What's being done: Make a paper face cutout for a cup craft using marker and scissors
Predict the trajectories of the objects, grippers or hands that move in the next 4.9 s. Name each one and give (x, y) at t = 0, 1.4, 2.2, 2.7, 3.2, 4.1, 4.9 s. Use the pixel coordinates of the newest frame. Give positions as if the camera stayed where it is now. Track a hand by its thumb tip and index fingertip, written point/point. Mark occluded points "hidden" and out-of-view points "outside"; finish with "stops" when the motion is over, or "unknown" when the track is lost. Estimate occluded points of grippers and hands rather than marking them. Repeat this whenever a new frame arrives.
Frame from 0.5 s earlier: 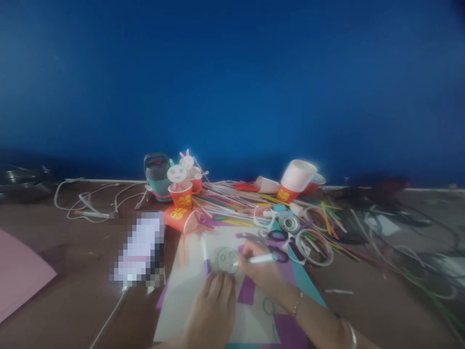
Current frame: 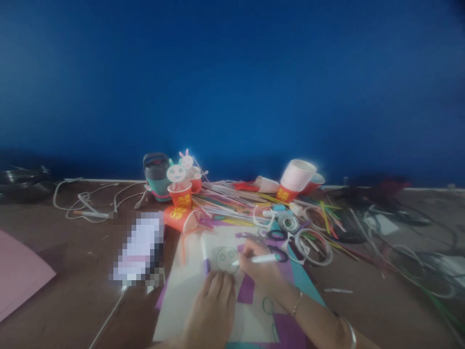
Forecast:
right hand: (241, 255)/(248, 262) (234, 260)/(242, 264) (237, 259)/(245, 262) (237, 259)/(244, 264) (239, 260)/(245, 264) (242, 245)/(250, 255) (238, 254)/(247, 260)

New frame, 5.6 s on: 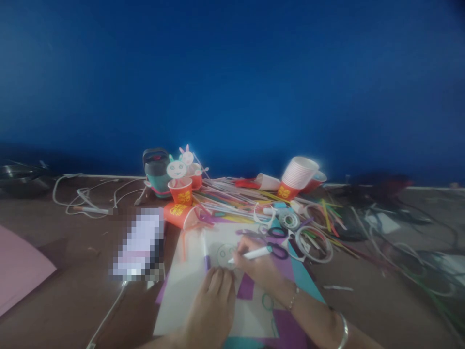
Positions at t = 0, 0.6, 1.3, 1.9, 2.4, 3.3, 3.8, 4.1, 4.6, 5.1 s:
white marker with teal cap: (251, 255) (251, 256) (250, 256) (250, 256) (261, 250) (256, 253) (256, 253) (260, 247) (252, 256) (251, 258)
right hand: (234, 253)/(243, 259) (233, 254)/(241, 259) (232, 254)/(241, 259) (232, 255)/(240, 260) (242, 246)/(249, 254) (240, 249)/(247, 256) (240, 249)/(247, 256) (241, 243)/(249, 252) (235, 256)/(241, 259) (233, 257)/(241, 261)

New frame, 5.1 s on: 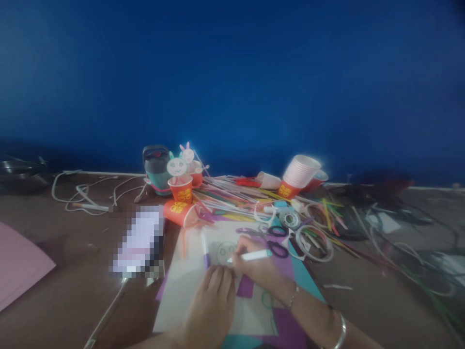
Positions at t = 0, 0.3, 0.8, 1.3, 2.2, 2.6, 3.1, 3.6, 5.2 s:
white marker with teal cap: (251, 256) (251, 256) (251, 256) (266, 239) (254, 254) (254, 254) (262, 244) (269, 237) hidden
left hand: (229, 291)/(234, 272) (229, 290)/(234, 271) (230, 291)/(234, 273) (229, 290)/(234, 273) (230, 292)/(234, 273) (229, 292)/(234, 274) (227, 290)/(234, 273) (228, 293)/(235, 274) (211, 264)/(220, 274)
right hand: (233, 255)/(241, 259) (234, 255)/(241, 259) (234, 255)/(240, 259) (247, 236)/(255, 244) (238, 251)/(244, 257) (238, 251)/(244, 257) (244, 242)/(250, 249) (251, 234)/(260, 244) unknown

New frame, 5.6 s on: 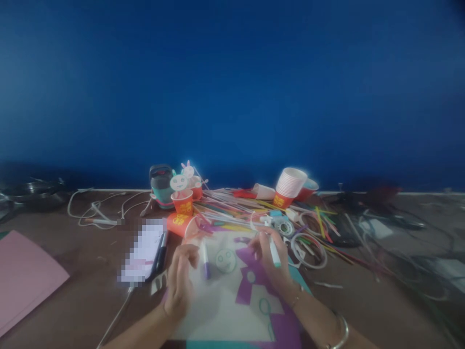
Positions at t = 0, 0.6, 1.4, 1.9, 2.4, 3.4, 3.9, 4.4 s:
white marker with teal cap: (274, 252) (269, 249) (254, 239) (228, 221) hidden (219, 254) (218, 242) (231, 246)
left hand: (181, 258)/(194, 258) (223, 293)/(227, 305) (225, 290)/(219, 308) (225, 288)/(214, 306) (223, 286)/(214, 304) (214, 259)/(214, 269) (196, 251)/(203, 254) (206, 255)/(205, 273)
right hand: (261, 232)/(256, 230) (259, 235)/(249, 237) (252, 235)/(249, 238) (233, 229)/(230, 224) unknown

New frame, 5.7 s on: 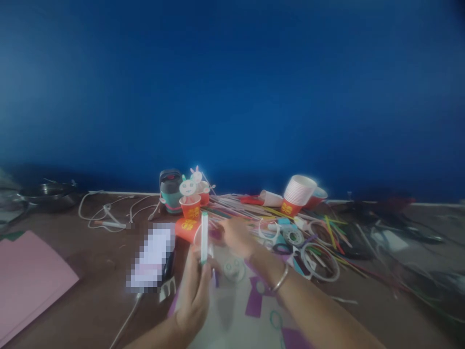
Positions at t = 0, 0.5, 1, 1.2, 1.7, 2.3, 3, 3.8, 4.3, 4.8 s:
white marker with teal cap: (205, 238) (206, 250) (233, 262) (230, 264) (230, 266) (231, 268) (261, 307) stops
white marker with orange-pink tip: hidden (225, 229) (248, 261) (241, 257) (247, 258) (247, 257) (253, 247) stops
left hand: (206, 263)/(212, 268) (211, 263)/(212, 274) (226, 274)/(232, 256) (229, 274)/(233, 281) (232, 279)/(234, 287) (232, 279)/(235, 283) (224, 312)/(243, 289) stops
right hand: (220, 229)/(219, 233) (238, 234)/(234, 232) (263, 259)/(262, 256) (252, 246)/(254, 247) (236, 272)/(238, 272) (232, 267)/(240, 271) (237, 245)/(244, 252) stops

